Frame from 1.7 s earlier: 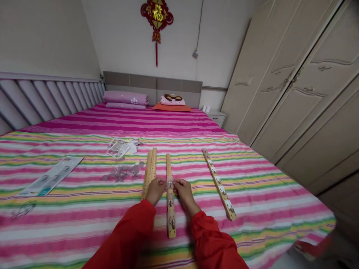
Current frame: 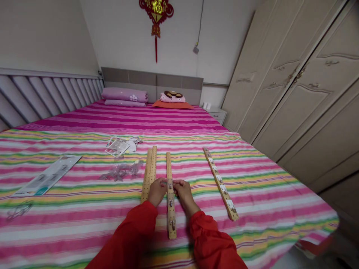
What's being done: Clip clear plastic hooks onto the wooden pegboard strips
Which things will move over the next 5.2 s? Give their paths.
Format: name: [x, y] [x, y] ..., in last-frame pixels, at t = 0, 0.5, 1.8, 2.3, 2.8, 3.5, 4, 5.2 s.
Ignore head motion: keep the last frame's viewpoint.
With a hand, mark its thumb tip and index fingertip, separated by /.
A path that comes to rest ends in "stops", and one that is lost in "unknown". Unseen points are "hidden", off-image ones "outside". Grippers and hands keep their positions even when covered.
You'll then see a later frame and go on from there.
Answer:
clear plastic hook: hidden hidden [134, 182] [157, 189] [165, 190] [169, 191] [170, 175] [170, 174]
left hand: [167, 187]/[169, 183] [168, 187]/[168, 184] [132, 186]/[133, 182] [156, 194]/[156, 191] [161, 194]/[161, 194] [168, 195]/[165, 193] [170, 173]/[167, 173] [167, 172]/[165, 172]
right hand: [173, 184]/[172, 183] [174, 183]/[173, 184] [176, 182]/[176, 184] [165, 192]/[167, 188] [170, 193]/[170, 189] [173, 189]/[173, 190] [173, 173]/[173, 173] [172, 170]/[173, 171]

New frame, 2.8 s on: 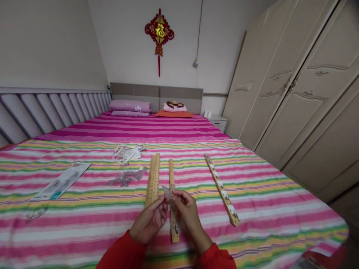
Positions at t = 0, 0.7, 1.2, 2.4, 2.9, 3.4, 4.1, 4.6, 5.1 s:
clear plastic hook: [168, 194] [172, 194] [173, 180] stops
clear plastic hook: hidden hidden hidden hidden hidden hidden [132, 178] [135, 188] [138, 191]
left hand: [164, 198]/[165, 197] [171, 198]/[168, 197] [173, 178]/[170, 179] [170, 178]/[168, 178] [169, 179]/[168, 179] [166, 175]/[166, 177] [139, 179]/[139, 181] [134, 191]/[132, 191] [135, 198]/[130, 199]
right hand: [172, 196]/[173, 193] [176, 192]/[176, 194] [175, 178]/[175, 178] [175, 176]/[175, 177] [174, 177]/[175, 177] [177, 175]/[177, 179] [179, 178]/[179, 181] [179, 182]/[179, 186] [145, 196]/[139, 188]

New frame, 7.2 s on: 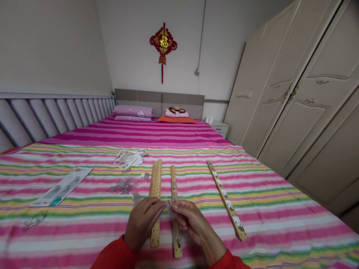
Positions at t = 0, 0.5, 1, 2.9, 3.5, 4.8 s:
clear plastic hook: [169, 205] [173, 198] [176, 198] [175, 175] stops
left hand: [160, 207]/[166, 204] [163, 203]/[166, 201] [170, 205]/[173, 208] [173, 175]/[172, 175] [171, 177]/[171, 176] [132, 214]/[130, 211]
right hand: [173, 205]/[176, 211] [181, 199]/[179, 206] [175, 202]/[175, 206] [176, 175]/[173, 174] [175, 176]/[172, 174] unknown

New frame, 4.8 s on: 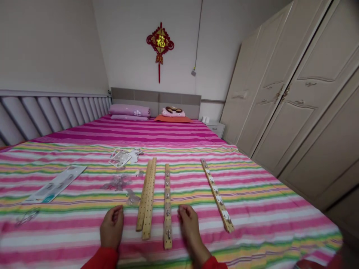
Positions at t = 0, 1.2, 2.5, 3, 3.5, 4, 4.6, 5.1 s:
clear plastic hook: [133, 197] [132, 199] [127, 211] [121, 214] [119, 207] [138, 203] [148, 201] [155, 199]
left hand: [124, 210]/[123, 208] [127, 203]/[127, 201] [123, 214]/[120, 220] [115, 215]/[111, 224] [108, 213]/[106, 213] [129, 207]/[128, 206] [136, 200]/[134, 204] [150, 208]/[147, 202]

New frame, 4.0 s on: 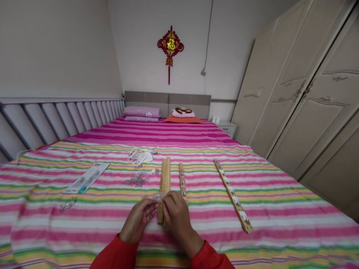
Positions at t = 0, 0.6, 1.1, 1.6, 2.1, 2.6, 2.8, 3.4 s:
clear plastic hook: [158, 197] [169, 196] [175, 194] [175, 197] [177, 199] [181, 202] [182, 197] [182, 170]
left hand: [152, 200]/[152, 199] [160, 194]/[158, 198] [173, 202]/[169, 197] [169, 194]/[167, 189] [174, 198]/[177, 197] [179, 201]/[178, 203] [180, 194]/[177, 197] [181, 168]/[178, 170]
right hand: [167, 202]/[161, 204] [175, 195]/[174, 196] [180, 195]/[181, 195] [181, 197]/[181, 198] [181, 199]/[181, 199] [181, 194]/[182, 191] [184, 184]/[183, 185] [185, 169]/[184, 170]

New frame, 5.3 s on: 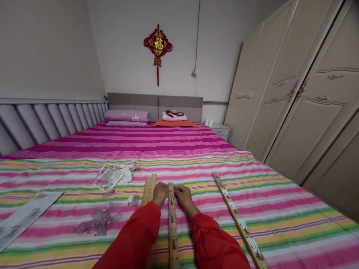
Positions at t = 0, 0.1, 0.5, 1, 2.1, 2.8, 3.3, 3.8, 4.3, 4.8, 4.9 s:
wooden pegboard strip with clear hooks: [172, 223] [172, 223] [172, 223] [172, 223] [176, 231] [215, 220] [231, 228] [237, 237] [239, 243] stops
plain wooden pegboard strip: [152, 191] [152, 191] [152, 191] [152, 191] [152, 191] [152, 191] [152, 191] [152, 191] [152, 191] [152, 191] [151, 234]
clear plastic hook: [171, 189] [171, 190] [171, 189] [224, 201] stops
right hand: [174, 189]/[172, 187] [174, 190]/[172, 185] [172, 189]/[170, 188] [189, 213]/[189, 214] outside outside outside outside outside outside outside

